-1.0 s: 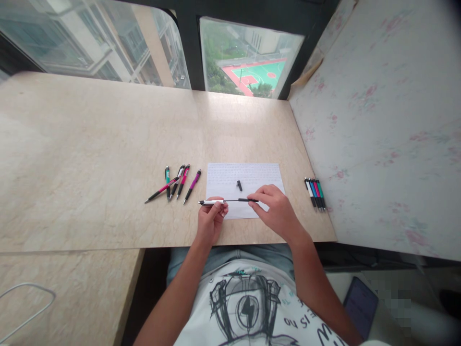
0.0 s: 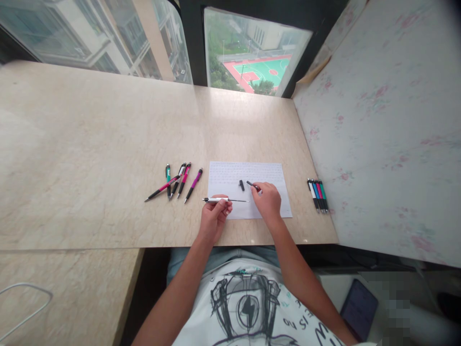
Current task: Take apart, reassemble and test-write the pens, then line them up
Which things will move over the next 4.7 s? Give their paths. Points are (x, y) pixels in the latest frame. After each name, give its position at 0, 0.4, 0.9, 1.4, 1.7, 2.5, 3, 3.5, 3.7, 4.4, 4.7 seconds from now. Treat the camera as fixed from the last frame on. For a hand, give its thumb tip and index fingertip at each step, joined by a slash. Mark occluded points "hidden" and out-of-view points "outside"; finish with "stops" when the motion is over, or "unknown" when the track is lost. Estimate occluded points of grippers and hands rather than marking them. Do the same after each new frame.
white pen barrel with black clicker: (216, 200) (218, 200) (222, 202) (219, 200) (219, 200) (221, 199) (219, 199) (220, 199) (220, 199) (227, 203) (227, 201)
thin black ink refill: (238, 201) (240, 202) (244, 202) (242, 199) (241, 198) (243, 199) (251, 205) (258, 188) (252, 189) stops
left hand: (226, 200)/(227, 198) (228, 201)/(228, 199) (235, 204)/(234, 201) (230, 201)/(229, 198) (229, 200)/(229, 198) (231, 201)/(231, 198) (231, 201)/(231, 198) (230, 201)/(230, 198) (230, 200)/(229, 197) (238, 206)/(236, 203) (237, 205)/(234, 201)
right hand: (254, 187)/(252, 187) (256, 189)/(249, 194) (250, 204)/(247, 206) (255, 202)/(253, 204) (259, 193)/(257, 194) (256, 189)/(250, 193) (262, 208)/(259, 211) (264, 197)/(260, 198) (261, 194)/(257, 194) (241, 205)/(238, 206) (240, 206)/(238, 207)

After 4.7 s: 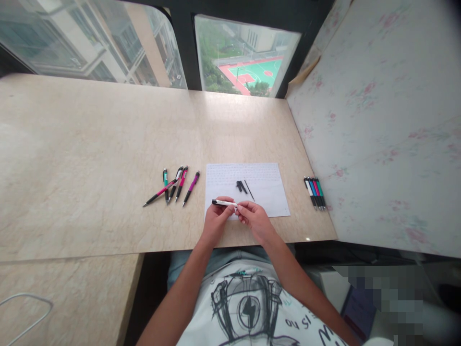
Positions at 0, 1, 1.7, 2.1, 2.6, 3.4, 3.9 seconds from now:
white pen barrel with black clicker: (224, 203) (223, 203) (226, 203) (224, 202) (221, 199) (221, 200) (232, 196)
left hand: (234, 206)/(232, 202) (233, 206)/(230, 201) (233, 206)/(232, 200) (229, 203)/(231, 202) (226, 201)/(225, 200) (227, 202)/(226, 200) (232, 205)/(231, 199)
right hand: (238, 207)/(236, 208) (238, 202)/(236, 204) (237, 202)/(238, 203) (244, 200)/(243, 203) (257, 198)/(254, 196) (258, 198)/(254, 196) (244, 204)/(241, 203)

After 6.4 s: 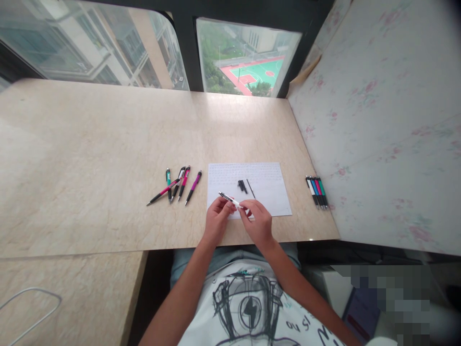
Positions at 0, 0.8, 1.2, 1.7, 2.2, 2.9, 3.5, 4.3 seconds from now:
right hand: (243, 208)/(239, 208) (257, 196)/(249, 190) (256, 191)/(249, 187) (256, 192)/(251, 188) (255, 190)/(253, 190) (256, 191)/(252, 191) (244, 202)/(242, 204) (243, 199)/(242, 202)

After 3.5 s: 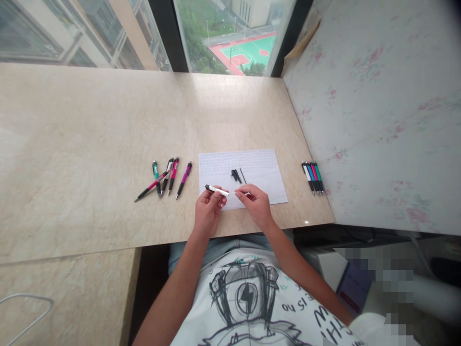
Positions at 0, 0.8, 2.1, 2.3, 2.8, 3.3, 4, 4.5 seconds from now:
thin black ink refill: (243, 176) (243, 176) (248, 186) (247, 191) (239, 193) stops
right hand: (237, 193)/(235, 195) (236, 190)/(234, 193) (258, 188)/(258, 189) (260, 192)/(259, 194) (251, 194)/(247, 192) (249, 193)/(246, 189) (248, 194)/(244, 194) (248, 194)/(244, 194)

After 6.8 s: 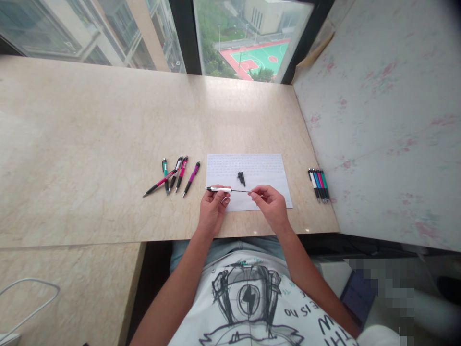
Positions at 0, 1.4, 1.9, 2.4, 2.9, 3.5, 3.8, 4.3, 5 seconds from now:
black pen grip tube: (243, 180) (253, 179) (263, 195) (254, 194) (251, 192) (250, 191) (250, 190) (250, 192) (257, 191)
right hand: (251, 194)/(252, 193) (258, 184)/(258, 187) (270, 197)/(268, 195) (262, 197)/(259, 196) (258, 194)/(256, 192) (257, 192)/(256, 191) (257, 193)/(256, 190) (257, 193)/(257, 192) (263, 194)/(262, 191)

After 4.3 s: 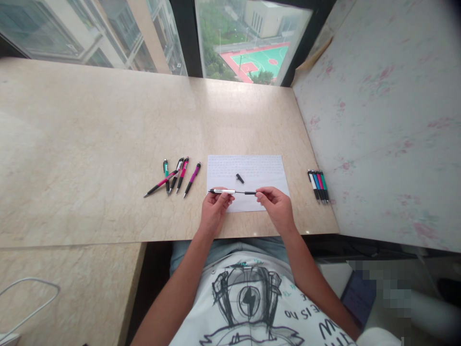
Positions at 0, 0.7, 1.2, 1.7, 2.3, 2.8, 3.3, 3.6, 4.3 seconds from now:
black pen grip tube: (251, 193) (257, 191) (259, 192) (260, 192) (258, 192) (260, 192) (258, 192) (249, 192) (241, 193)
right hand: (257, 194)/(257, 193) (264, 194)/(263, 191) (265, 194)/(264, 191) (267, 194)/(265, 191) (266, 194)/(265, 192) (266, 194)/(265, 191) (264, 194)/(263, 192) (257, 194)/(254, 193) (247, 194)/(246, 193)

